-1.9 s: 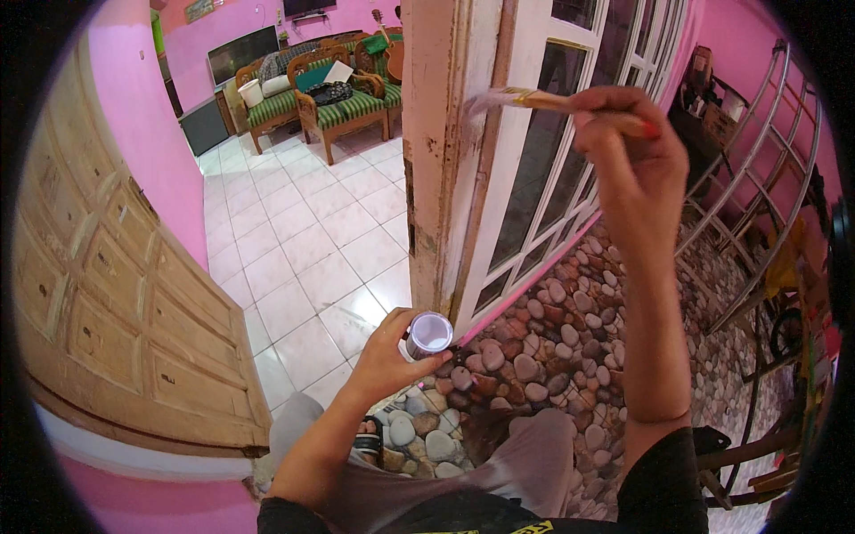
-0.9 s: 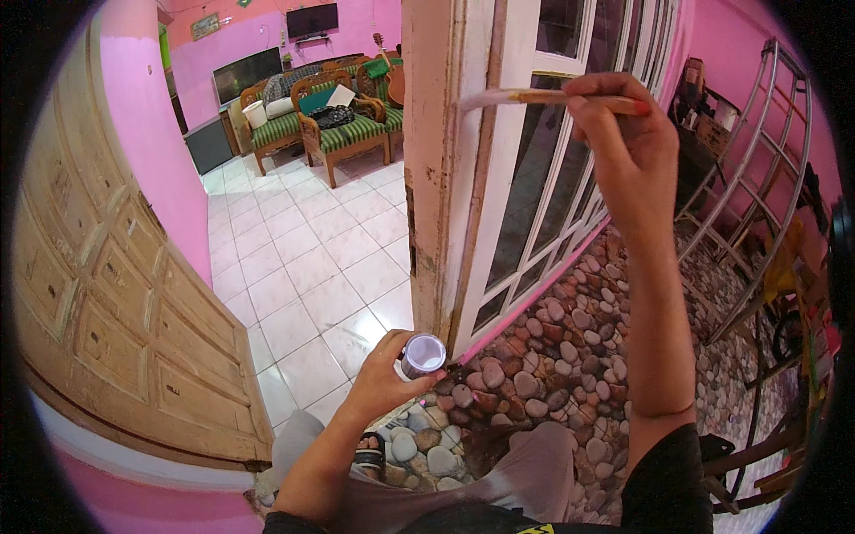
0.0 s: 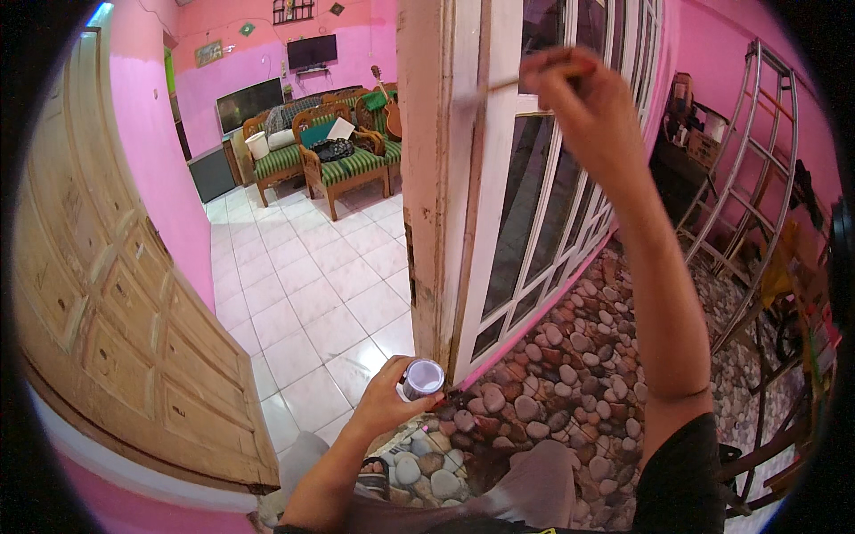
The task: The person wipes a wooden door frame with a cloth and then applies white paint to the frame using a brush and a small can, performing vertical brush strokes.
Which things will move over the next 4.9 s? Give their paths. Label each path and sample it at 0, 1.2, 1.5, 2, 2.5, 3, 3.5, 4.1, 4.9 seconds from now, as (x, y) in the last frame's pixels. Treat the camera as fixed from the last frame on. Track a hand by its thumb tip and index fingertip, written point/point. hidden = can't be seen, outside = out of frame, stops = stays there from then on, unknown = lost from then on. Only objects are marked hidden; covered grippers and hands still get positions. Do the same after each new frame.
wooden-handled paintbrush: (521, 81) (519, 35) (511, 124) (517, 98) (539, 208) (473, 338) (478, 347) (482, 377) (483, 372)
small can of white paint: (422, 379) (415, 378) (409, 380) (410, 382) (404, 382) (401, 382) (408, 382) (434, 392) (437, 392)
left hand: (441, 398)/(426, 367) (435, 396)/(419, 365) (427, 398)/(412, 368) (430, 400)/(413, 369) (423, 401)/(407, 369) (419, 401)/(404, 368) (426, 401)/(411, 369) (447, 411)/(435, 375) (450, 412)/(438, 377)
right hand: (533, 79)/(533, 82) (542, 24)/(537, 32) (530, 86)/(530, 99) (538, 52)/(543, 67) (557, 216)/(556, 214) (478, 345)/(481, 335) (486, 347)/(488, 336) (495, 374)/(499, 366) (494, 365)/(497, 365)

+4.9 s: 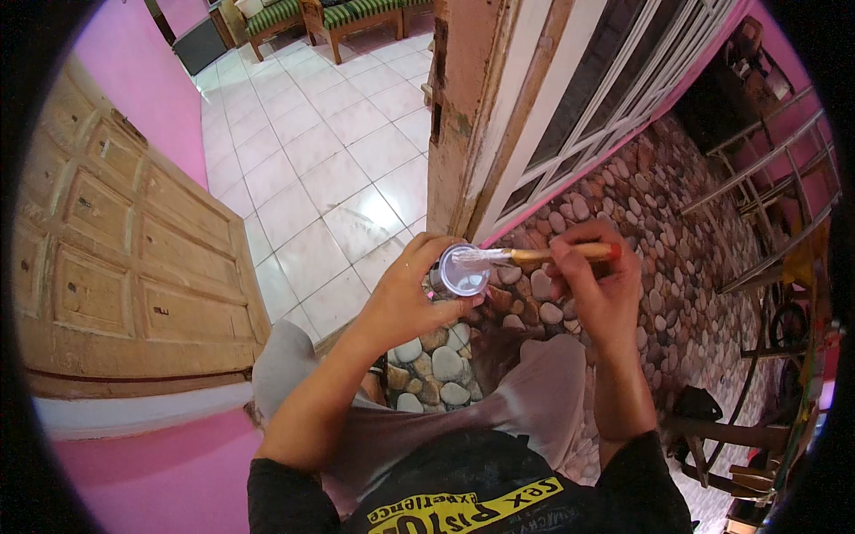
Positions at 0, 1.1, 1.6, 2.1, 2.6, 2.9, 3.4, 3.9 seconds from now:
wooden-handled paintbrush: (534, 255) (529, 243) (509, 213) (504, 220) (503, 216) (513, 234) (543, 186) (558, 156)
small can of white paint: (461, 271) (428, 261) (402, 260) (406, 262) (408, 264) stops
left hand: (476, 302)/(463, 249) (447, 291)/(433, 242) (427, 287)/(405, 236) (427, 292)/(407, 239) (428, 294)/(409, 242) (429, 295)/(411, 242) (433, 297)/(415, 244) (436, 297)/(417, 242)
right hand: (554, 248)/(555, 249) (565, 247)/(556, 243) (530, 219)/(520, 220) (513, 223)/(506, 225) (512, 217)/(507, 218) (526, 232)/(520, 233) (561, 197)/(551, 195) (564, 180)/(563, 164)

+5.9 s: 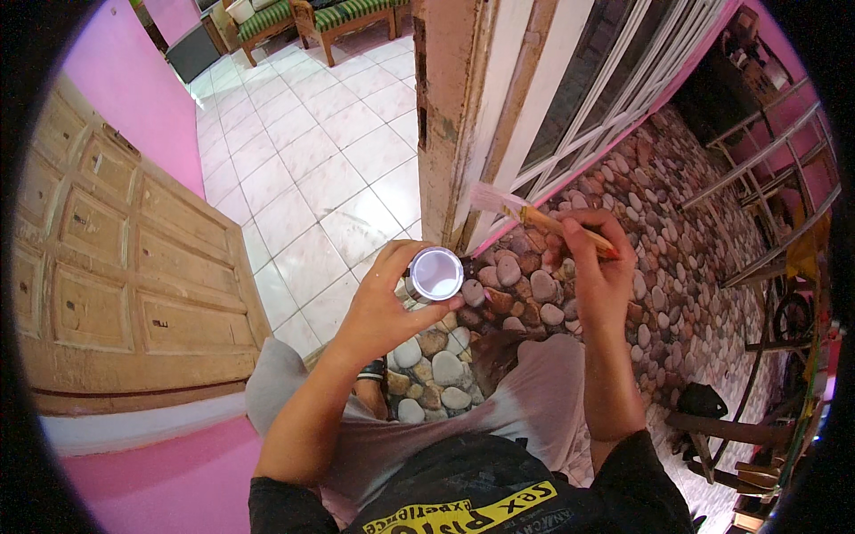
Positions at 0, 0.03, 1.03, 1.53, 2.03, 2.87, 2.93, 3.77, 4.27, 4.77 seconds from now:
wooden-handled paintbrush: (541, 220) (540, 216) (532, 214) (571, 155) (571, 179) (488, 243) (487, 251) (470, 275) (474, 260) (477, 258)
small can of white paint: (434, 275) (433, 275) (424, 279) (419, 281) (415, 276) (394, 280) (393, 280) (391, 285) stops
right hand: (571, 219)/(562, 221) (568, 215)/(561, 215) (544, 222)/(546, 209) (586, 175)/(592, 155) (593, 206)/(593, 193) (486, 255)/(492, 246) (487, 261)/(493, 253) (481, 272)/(476, 275) (485, 261)/(472, 262) (483, 259)/(471, 260)

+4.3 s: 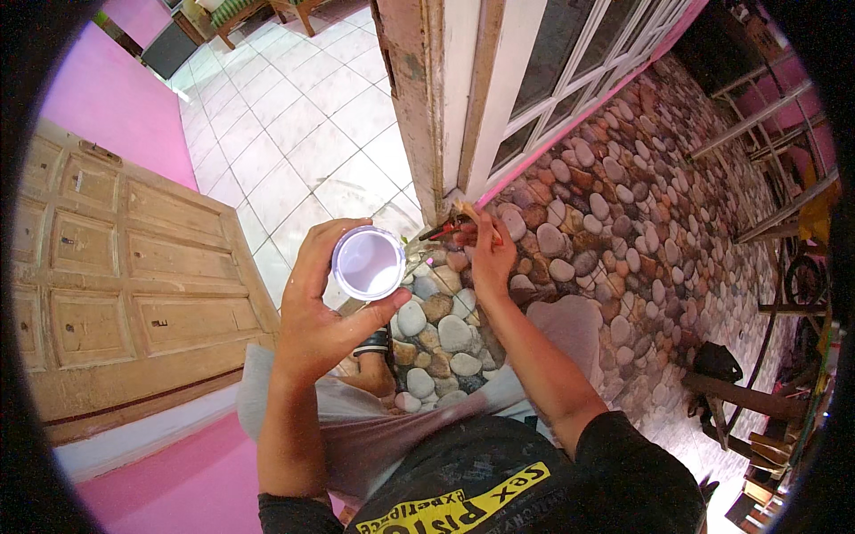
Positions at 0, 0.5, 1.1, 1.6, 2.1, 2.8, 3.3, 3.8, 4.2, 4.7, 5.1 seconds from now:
wooden-handled paintbrush: (474, 216) (478, 213) (475, 218) (487, 220) (406, 240) (364, 241) (342, 233) (294, 261) (304, 240) (307, 238) (324, 215)
small can of white paint: (369, 263) (370, 261) (373, 265) (377, 264) (416, 293) (398, 289) (372, 286) (323, 308) (334, 294) (346, 289) (369, 273)
white-framed window sash: (561, 64) (561, 64) (561, 64) (561, 64) (561, 64) (561, 64) (561, 64) (561, 64) (566, 79) (584, 96) (645, 89)
left hand: (403, 297)/(367, 230) (404, 296)/(369, 228) (409, 298)/(375, 228) (410, 299)/(378, 227) (440, 334)/(424, 262) (425, 324)/(399, 252) (408, 317)/(372, 243) (363, 331)/(309, 267) (377, 321)/(325, 247) (384, 319)/(338, 246) (400, 309)/(354, 233)
right hand: (486, 216)/(473, 218) (485, 214)/(471, 216) (489, 219)/(478, 215) (507, 224)/(493, 219) (430, 276)/(428, 248) (402, 321)/(408, 271) (437, 250)/(444, 248) (476, 217)/(468, 214) (491, 204)/(474, 201) (510, 234)/(496, 229) (463, 220)/(468, 217)

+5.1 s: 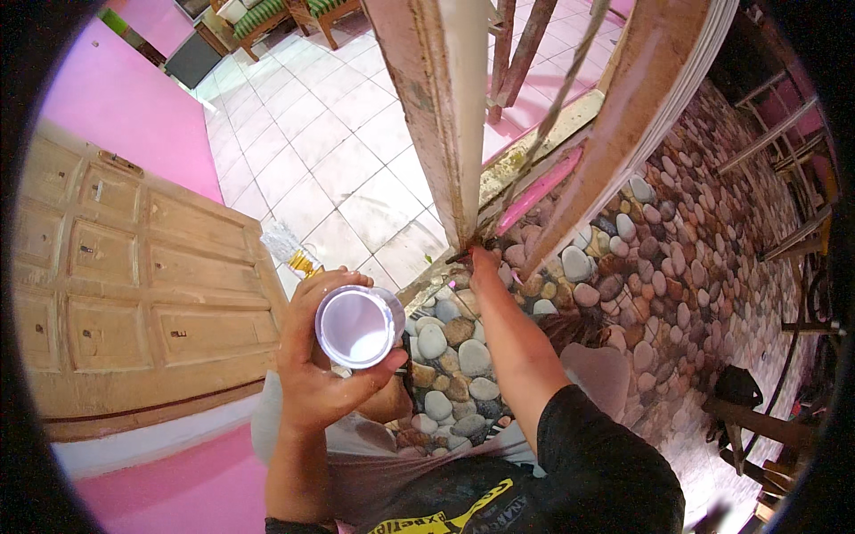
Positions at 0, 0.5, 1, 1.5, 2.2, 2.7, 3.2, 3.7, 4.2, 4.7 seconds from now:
wooden-handled paintbrush: (311, 271) (306, 276) (302, 276) (311, 278) (322, 278) (322, 274) (323, 288) (387, 284) (425, 281) (418, 288)
small can of white paint: (358, 326) (351, 324) (347, 321) (361, 326) (369, 331) (357, 326) (361, 331) (416, 324) (446, 328) (438, 335)
white-framed window sash: (635, 113) (635, 113) (635, 113) (635, 113) (635, 113) (558, 140) (544, 125) stops
red-handled pliers: (464, 255) (468, 255) (455, 187) (478, 186) (464, 205) (464, 205) hidden hidden hidden hidden
left hand: (390, 359)/(341, 288) (388, 355)/(343, 286) (394, 346)/(354, 282) (397, 357)/(359, 293) (408, 363)/(363, 291) (396, 358)/(350, 284) (394, 357)/(353, 297) (443, 349)/(420, 293) (457, 353)/(457, 303) (450, 360)/(446, 310)
right hand: (466, 250)/(471, 248) (501, 243)/(499, 249) (476, 188)/(485, 189) (473, 187)/(482, 179) (477, 219)/(495, 211) (464, 288)/(473, 270) (412, 297)/(410, 298) (431, 303)/(417, 304) (465, 306)/(451, 303) (443, 326)/(427, 314)

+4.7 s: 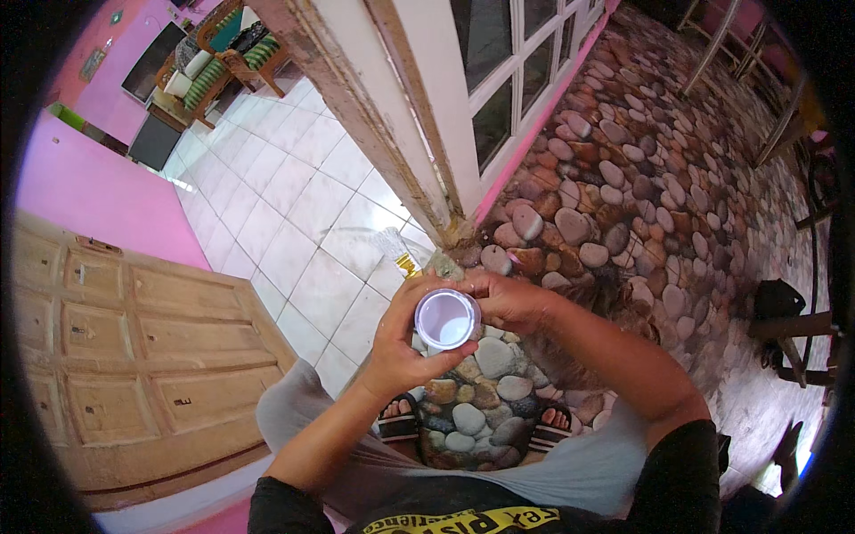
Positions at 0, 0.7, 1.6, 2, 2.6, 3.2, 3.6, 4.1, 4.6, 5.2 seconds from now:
wooden-handled paintbrush: (413, 271) (528, 212) (474, 280) (483, 264) (493, 254) (499, 238) (500, 242) (491, 240) (486, 238) (479, 237)
small can of white paint: (446, 319) (440, 299) (449, 291) (449, 288) (441, 281) (430, 274) (406, 268) (400, 264) (401, 265) (396, 269)
left hand: (468, 348)/(448, 286) (464, 321)/(437, 273) (469, 311)/(445, 268) (468, 308)/(445, 265) (462, 299)/(438, 259) (453, 291)/(429, 254) (431, 285)/(407, 248) (425, 282)/(398, 241) stops
right hand: (454, 311)/(434, 303) (563, 226)/(553, 219) (476, 286)/(484, 274) (498, 256)/(501, 249) (526, 229)/(513, 239) (533, 226)/(524, 237) (520, 237)/(513, 243) (499, 236)/(493, 240) stops

